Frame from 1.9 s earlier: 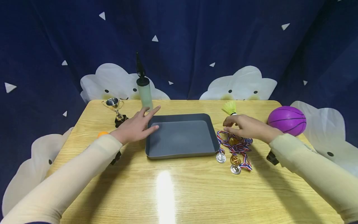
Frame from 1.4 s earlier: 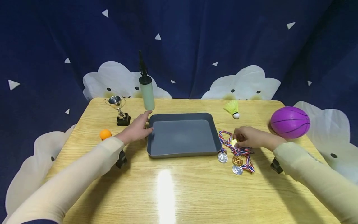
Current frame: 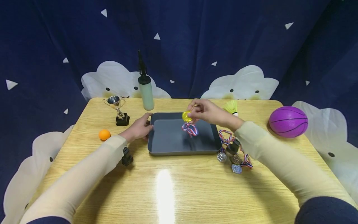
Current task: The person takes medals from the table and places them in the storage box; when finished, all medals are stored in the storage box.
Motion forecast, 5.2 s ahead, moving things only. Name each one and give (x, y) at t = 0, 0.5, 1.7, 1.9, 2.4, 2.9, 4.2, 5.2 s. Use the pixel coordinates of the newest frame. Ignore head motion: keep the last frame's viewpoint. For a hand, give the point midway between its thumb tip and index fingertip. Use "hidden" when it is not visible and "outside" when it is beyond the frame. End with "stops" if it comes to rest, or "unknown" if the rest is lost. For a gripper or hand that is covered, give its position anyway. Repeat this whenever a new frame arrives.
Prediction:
gold medal with striped ribbon: (187, 117) (162, 126) (160, 128) stops
silver medal with striped ribbon: (222, 157) (222, 157) (222, 157) (222, 157) (222, 157) (234, 144) (178, 125) (173, 127)
right hand: (191, 114) (164, 124) (220, 133) (226, 149) (224, 156) (235, 145) (180, 124) (183, 121)

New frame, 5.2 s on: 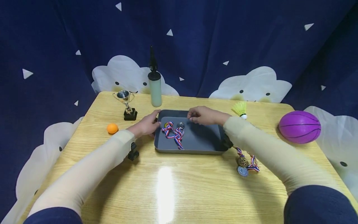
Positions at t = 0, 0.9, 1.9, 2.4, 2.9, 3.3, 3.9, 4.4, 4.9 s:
bronze-gold medal with striped ribbon: (242, 162) (242, 161) (254, 141) (242, 110) (198, 120) (193, 125) stops
right hand: (191, 120) (244, 160) (256, 141) (243, 110) (200, 117) (195, 124) (194, 124) (206, 119) (237, 154)

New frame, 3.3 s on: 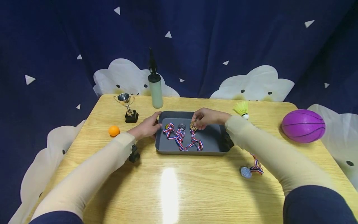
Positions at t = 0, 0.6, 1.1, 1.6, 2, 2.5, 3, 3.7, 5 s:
silver medal with striped ribbon: (246, 172) (246, 172) (246, 172) (246, 172) (245, 174) (245, 174) (243, 145) (218, 112) (206, 117)
right hand: (195, 124) (195, 125) (207, 119) (239, 154) (245, 173) (245, 172) (244, 143) (220, 111) (209, 116)

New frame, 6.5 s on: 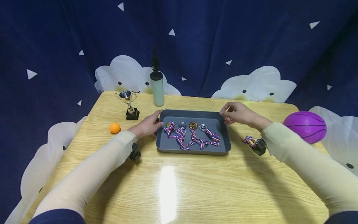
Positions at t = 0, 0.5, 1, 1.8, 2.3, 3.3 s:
silver medal with striped ribbon: (261, 143) (261, 143) (261, 143) (262, 127) (253, 108) (212, 126)
right hand: (222, 115) (259, 135) (263, 144) (264, 127) (252, 109) (215, 125)

